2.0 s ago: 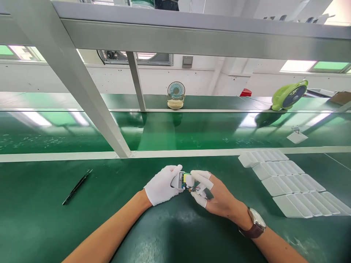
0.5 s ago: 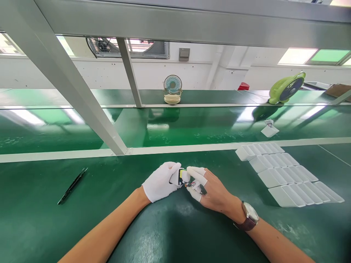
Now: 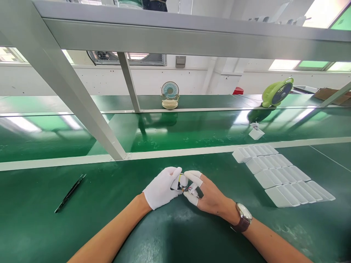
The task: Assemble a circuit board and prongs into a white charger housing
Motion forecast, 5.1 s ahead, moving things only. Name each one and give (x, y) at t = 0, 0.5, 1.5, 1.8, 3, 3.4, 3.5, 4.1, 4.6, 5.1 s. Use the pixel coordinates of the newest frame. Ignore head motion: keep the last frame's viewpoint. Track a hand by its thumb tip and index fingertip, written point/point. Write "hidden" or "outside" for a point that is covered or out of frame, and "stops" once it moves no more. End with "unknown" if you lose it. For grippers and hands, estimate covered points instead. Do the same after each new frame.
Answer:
circuit board with wired white prong cap: (185, 183) (174, 174) (170, 176) (178, 188) (185, 192) (186, 190) (186, 190) (185, 192) stops
left hand: (180, 189)/(184, 172) (180, 183)/(180, 183) unknown
right hand: (189, 192)/(183, 175) (194, 184)/(187, 172) (188, 187)/(178, 181) (182, 204)/(182, 173) (190, 197)/(185, 179) (192, 194)/(187, 179) (192, 195)/(188, 180) (191, 196)/(186, 181) stops

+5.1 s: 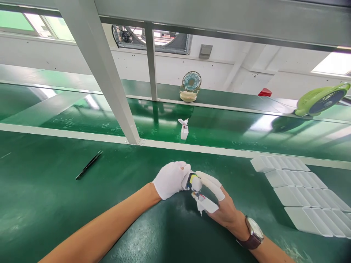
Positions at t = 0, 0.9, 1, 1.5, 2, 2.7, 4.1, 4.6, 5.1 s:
white charger housing: (186, 181) (187, 183) (186, 183) (190, 183) (190, 183) (187, 180) (195, 172) (194, 176) (196, 178)
circuit board with wired white prong cap: (197, 189) (196, 189) (196, 189) (186, 176) (188, 173) (186, 172) (199, 164) (198, 164) (190, 166)
left hand: (187, 179)/(186, 176) (188, 181)/(186, 178) (189, 180)/(186, 179) (195, 190)/(198, 183) (192, 181)/(193, 171) (189, 176)/(190, 161) (184, 161)/(187, 157) (189, 169)/(187, 156) (198, 191)/(196, 170)
right hand: (201, 195)/(200, 179) (200, 195)/(199, 178) (200, 195)/(200, 178) (198, 188)/(194, 174) (198, 191)/(189, 182) (192, 188)/(183, 179) (204, 180)/(200, 170) (201, 179)/(196, 168) (202, 174)/(192, 174)

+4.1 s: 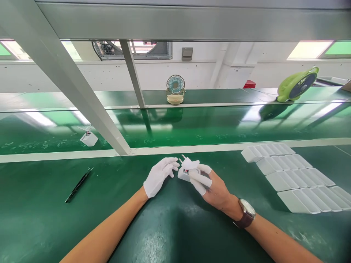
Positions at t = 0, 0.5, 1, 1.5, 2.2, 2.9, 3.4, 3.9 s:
white charger housing: (185, 175) (185, 178) (187, 181) (189, 182) (192, 187) (187, 180) (181, 176) (147, 133)
circuit board with wired white prong cap: (188, 166) (188, 166) (180, 169) (181, 171) (184, 174) (187, 174) (181, 170) (146, 126)
left hand: (173, 165)/(177, 160) (179, 173)/(178, 160) (191, 193)/(188, 172) (191, 194)/(186, 170) (192, 194)/(190, 190) (187, 185)/(185, 175) (183, 177)/(179, 174) (151, 137)/(146, 134)
right hand: (196, 181)/(188, 172) (192, 180)/(187, 170) (192, 175)/(183, 177) (191, 176)/(183, 178) (191, 179)/(183, 177) (199, 177)/(191, 169) (198, 171)/(192, 165) (198, 171)/(192, 165)

